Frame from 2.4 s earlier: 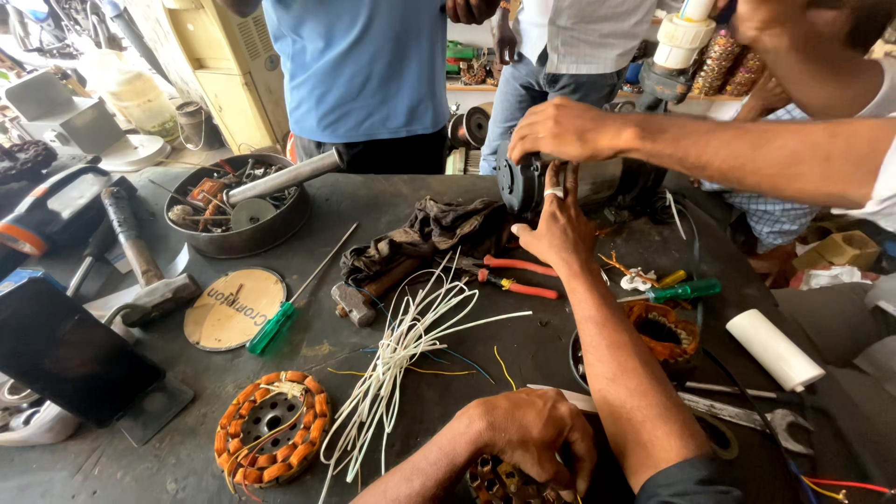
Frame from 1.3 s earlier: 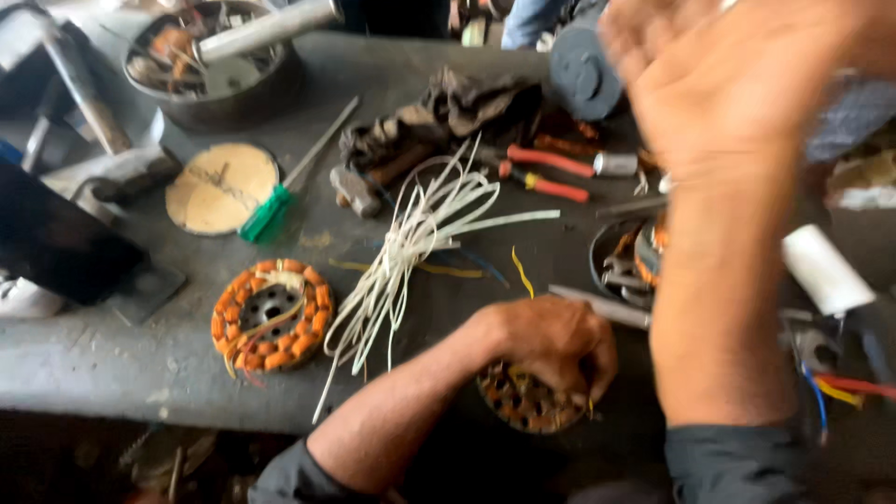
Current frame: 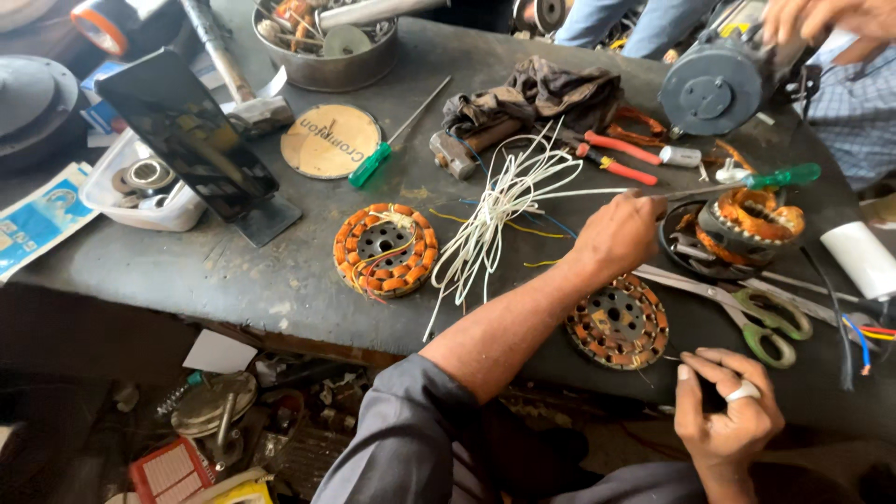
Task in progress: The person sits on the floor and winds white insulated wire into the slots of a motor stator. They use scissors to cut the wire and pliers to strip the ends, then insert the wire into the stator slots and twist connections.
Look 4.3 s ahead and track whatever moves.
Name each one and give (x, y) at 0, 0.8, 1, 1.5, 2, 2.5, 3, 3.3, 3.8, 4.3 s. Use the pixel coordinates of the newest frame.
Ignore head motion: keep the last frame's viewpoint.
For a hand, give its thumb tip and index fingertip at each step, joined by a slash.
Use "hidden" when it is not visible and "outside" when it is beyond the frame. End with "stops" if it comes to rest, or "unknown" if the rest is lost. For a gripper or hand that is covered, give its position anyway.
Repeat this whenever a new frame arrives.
green-handled scissors: (721, 297) (721, 297) (721, 297) (756, 314) (746, 321) (656, 471) (525, 387) (511, 368) (503, 367) (498, 374)
bundle of white wire sleeving: (494, 210) (524, 180) (533, 185) (558, 210) (531, 196) (507, 225) (503, 210) (494, 204) (511, 205) (497, 206)
left hand: (645, 226)/(655, 215) (533, 137)/(545, 130) (533, 125)/(568, 113) (571, 159)/(593, 153) (526, 193)/(521, 188) (492, 304)/(496, 291) (472, 309)/(473, 297) stops
right hand: (689, 365)/(689, 357) (696, 372)/(697, 356) (693, 375)/(694, 359) (783, 362)/(782, 326) (773, 369)/(780, 354) outside (524, 447)/(528, 434) (507, 420)/(516, 413) (495, 417)/(510, 414) (496, 425)/(502, 418)

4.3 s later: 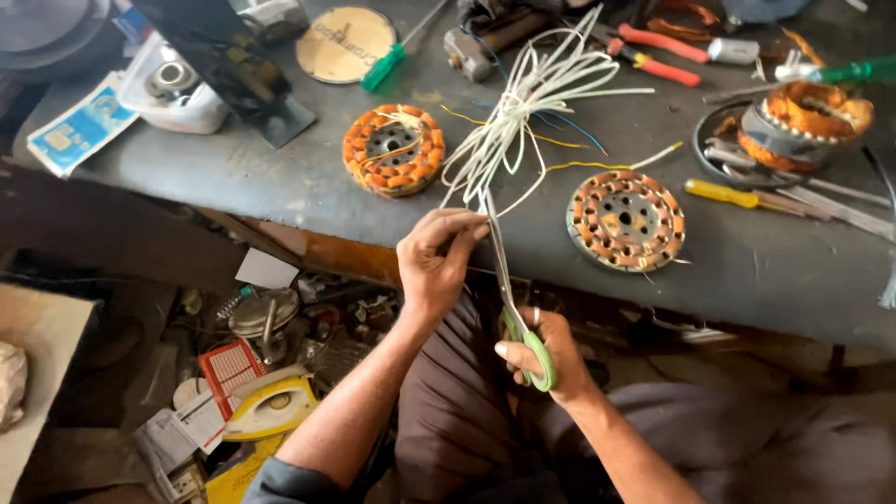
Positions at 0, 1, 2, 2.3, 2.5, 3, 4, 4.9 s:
green-handled scissors: (507, 297) (519, 304) (796, 214) stops
bundle of white wire sleeving: (510, 115) (539, 111) stops
short white sleeve piece: hidden hidden (672, 338) (721, 296) (725, 282) (710, 290) (708, 282) (709, 283)
left hand: (478, 226)/(478, 216) (466, 214)/(469, 211) (658, 327)/(667, 343) (685, 213)/(686, 200) (726, 188)/(745, 165) (685, 159)/(690, 147) (674, 159)/(674, 151) (673, 157)/(674, 147)
right hand: (502, 346)/(510, 341) (525, 351)/(538, 354) (663, 342)/(675, 331) (723, 301)/(730, 298) (730, 277)/(737, 274) (712, 292)/(724, 287) (703, 283)/(716, 278) (706, 287)/(717, 279)

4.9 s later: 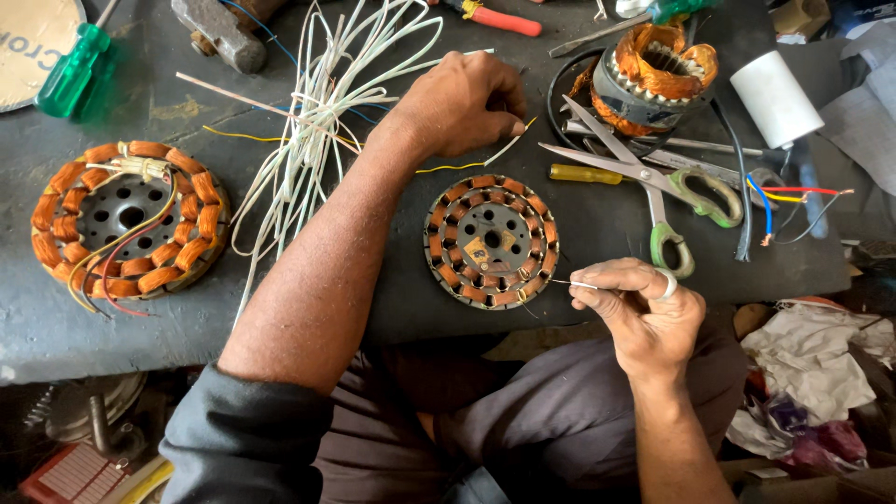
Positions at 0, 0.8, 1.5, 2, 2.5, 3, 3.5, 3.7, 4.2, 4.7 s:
short white sleeve piece: (582, 284) (577, 287) (581, 285) (581, 287) (580, 287) (574, 287) (560, 285) (566, 283) (562, 285) (555, 282)
right hand: (580, 289)/(590, 279) (576, 289)/(585, 282) (578, 289)/(590, 282) (579, 292)/(590, 284) (578, 291)/(589, 283) (573, 292)/(581, 283) (556, 289)/(565, 280) stops

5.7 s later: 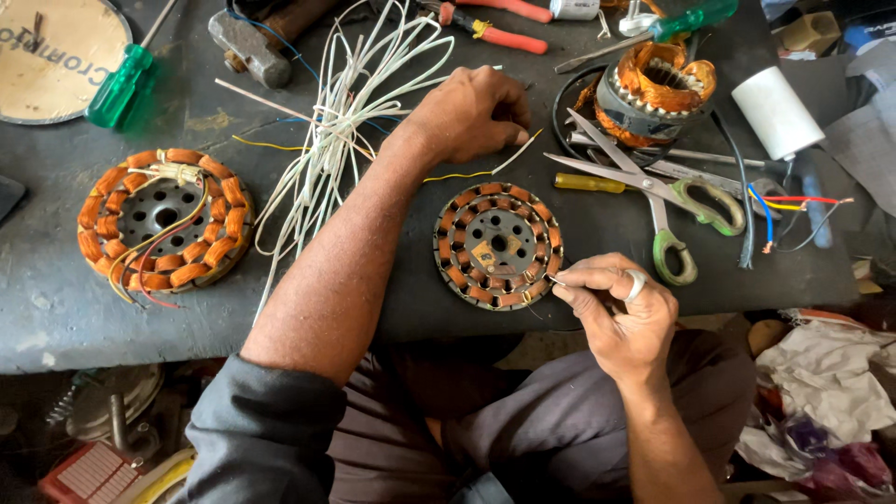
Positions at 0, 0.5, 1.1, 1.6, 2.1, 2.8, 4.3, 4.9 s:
left hand: (520, 137)/(518, 124) (518, 135)/(518, 123) (519, 133)/(519, 118) (517, 126)/(518, 109) (552, 72)/(552, 34) (516, 59)/(519, 35) (573, 13)/outside (564, 16)/outside
right hand: (559, 284)/(566, 278) (555, 279)/(566, 278) (562, 281)/(566, 278) (562, 283)/(563, 265) (562, 267)/(561, 265) (564, 297)/(574, 275) (622, 234)/(605, 230) (593, 240)/(592, 230)

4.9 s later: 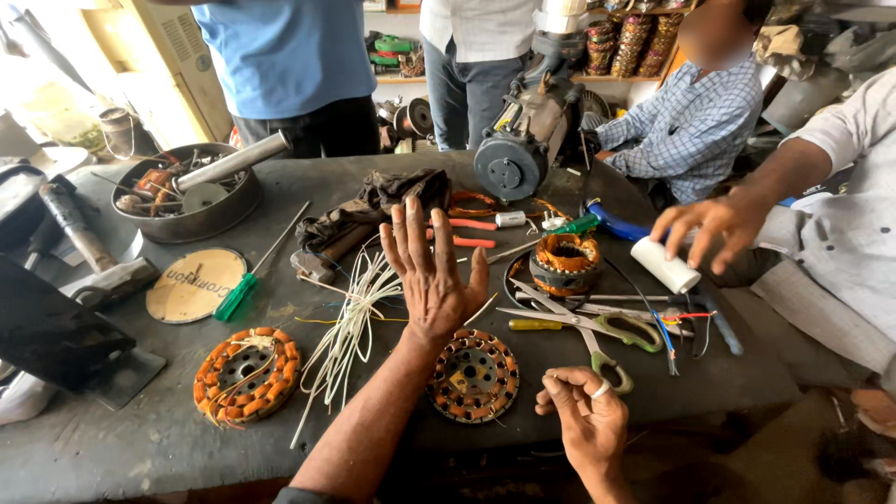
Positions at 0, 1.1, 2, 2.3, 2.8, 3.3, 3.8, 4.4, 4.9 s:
left hand: (479, 246)/(436, 208) (465, 255)/(407, 197) (491, 277)/(491, 262) (505, 337)/(518, 324) (509, 403)/(526, 384) (512, 405)/(523, 393) (519, 402)/(522, 397) (511, 415)/(519, 411) (511, 375)/(528, 360)
right hand: (551, 381)/(549, 373) (582, 54)/(582, 61) (530, 199)/(525, 188) (590, 332)/(585, 319) (570, 362)/(569, 349) (570, 368)/(570, 356) (572, 374)/(573, 361) (549, 375)/(547, 369) (570, 380)/(572, 380)

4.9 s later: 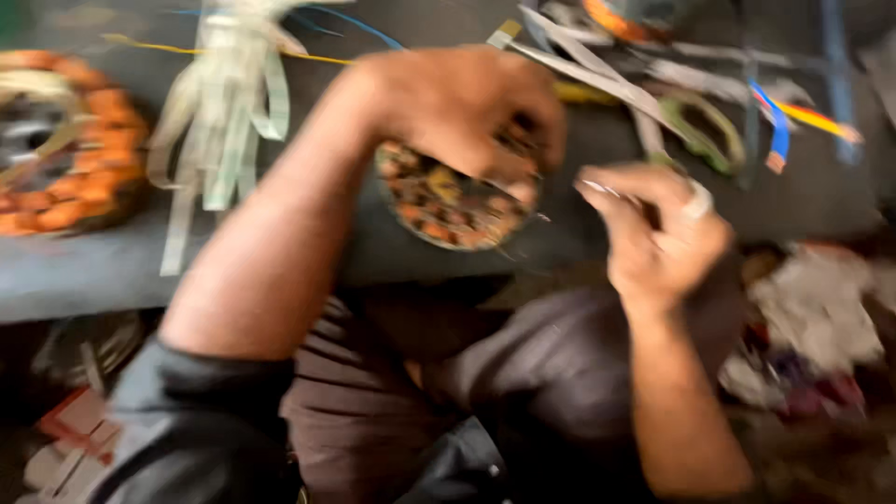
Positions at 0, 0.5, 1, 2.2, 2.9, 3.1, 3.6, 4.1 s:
short white sleeve piece: (596, 186) (571, 229) (562, 231) (544, 232) stops
left hand: (518, 190)/(542, 165) (515, 228)/(534, 201) (513, 233)/(532, 203) (511, 235)/(532, 201) (511, 228)/(537, 202) (508, 230)/(535, 203) (519, 229)/(542, 201) (525, 226)/(559, 192)
right hand: (598, 193)/(603, 194) (563, 231)/(573, 224) (562, 233)/(569, 225) (552, 235)/(556, 229) (534, 231)/(543, 226) stops

